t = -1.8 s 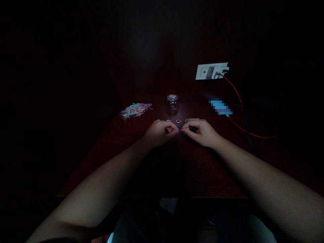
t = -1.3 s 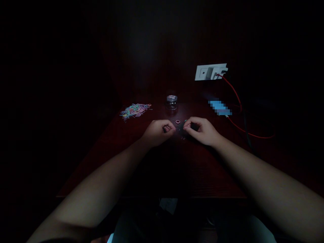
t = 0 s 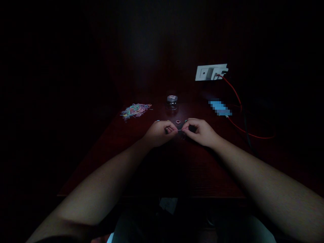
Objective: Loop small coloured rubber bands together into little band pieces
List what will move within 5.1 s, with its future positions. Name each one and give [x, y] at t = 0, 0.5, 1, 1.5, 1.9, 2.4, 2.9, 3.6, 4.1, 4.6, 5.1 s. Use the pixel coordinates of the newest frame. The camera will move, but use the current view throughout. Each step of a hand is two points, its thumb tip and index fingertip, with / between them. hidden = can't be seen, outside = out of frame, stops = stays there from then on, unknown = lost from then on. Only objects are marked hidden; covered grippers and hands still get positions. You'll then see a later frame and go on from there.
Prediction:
left hand: [176, 132]/[176, 132] [176, 132]/[176, 132] [176, 131]/[175, 131] [171, 125]/[170, 125] [175, 131]/[174, 131] [176, 132]/[175, 131] [176, 132]/[176, 131] stops

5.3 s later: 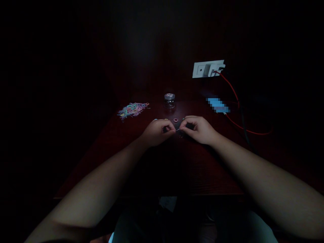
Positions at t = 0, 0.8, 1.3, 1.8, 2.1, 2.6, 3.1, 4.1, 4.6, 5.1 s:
right hand: [181, 129]/[181, 131] [182, 128]/[181, 130] [184, 128]/[182, 130] [183, 129]/[181, 131] [184, 129]/[181, 131] [188, 131]/[184, 132] [186, 134]/[185, 135] stops

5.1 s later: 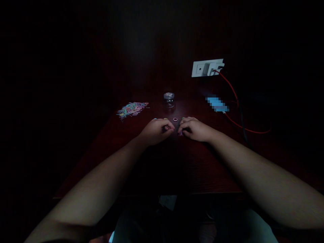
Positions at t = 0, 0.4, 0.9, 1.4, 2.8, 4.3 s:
small purple rubber band: hidden hidden hidden hidden [149, 116] [177, 127]
left hand: [172, 131]/[174, 131] [170, 130]/[172, 129] [145, 119]/[138, 116] [145, 118]/[136, 117] [148, 117]/[146, 117] [174, 129]/[175, 127]
right hand: [183, 132]/[178, 134] [185, 131]/[177, 132] [189, 127]/[181, 125] [195, 118]/[188, 117] [194, 115]/[189, 116] [180, 127]/[179, 129]

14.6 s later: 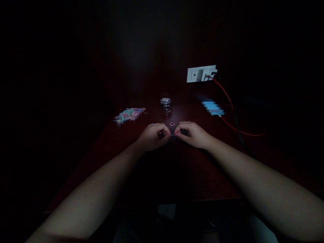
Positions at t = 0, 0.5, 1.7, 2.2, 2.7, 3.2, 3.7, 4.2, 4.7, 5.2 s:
small purple rubber band: [173, 135] [172, 134] [178, 137] [178, 138] [178, 138] [179, 138] [178, 138] [178, 138] [178, 138] hidden
small pale rubber band: hidden hidden hidden hidden hidden hidden hidden hidden [159, 121] [174, 128]
left hand: [169, 136]/[169, 136] [168, 135]/[168, 136] [171, 143]/[176, 138] [171, 145]/[177, 138] [171, 147]/[176, 141] [172, 149]/[177, 140] [165, 135]/[166, 129] [143, 126]/[137, 123] [156, 123]/[157, 122] [170, 130]/[173, 128]
right hand: [176, 135]/[176, 136] [177, 134]/[176, 136] [180, 134]/[178, 136] [179, 134]/[178, 136] [183, 138]/[182, 137] [180, 139]/[180, 137] [184, 132]/[180, 132] [183, 132]/[180, 131] [181, 131]/[178, 130] [178, 129]/[177, 129]

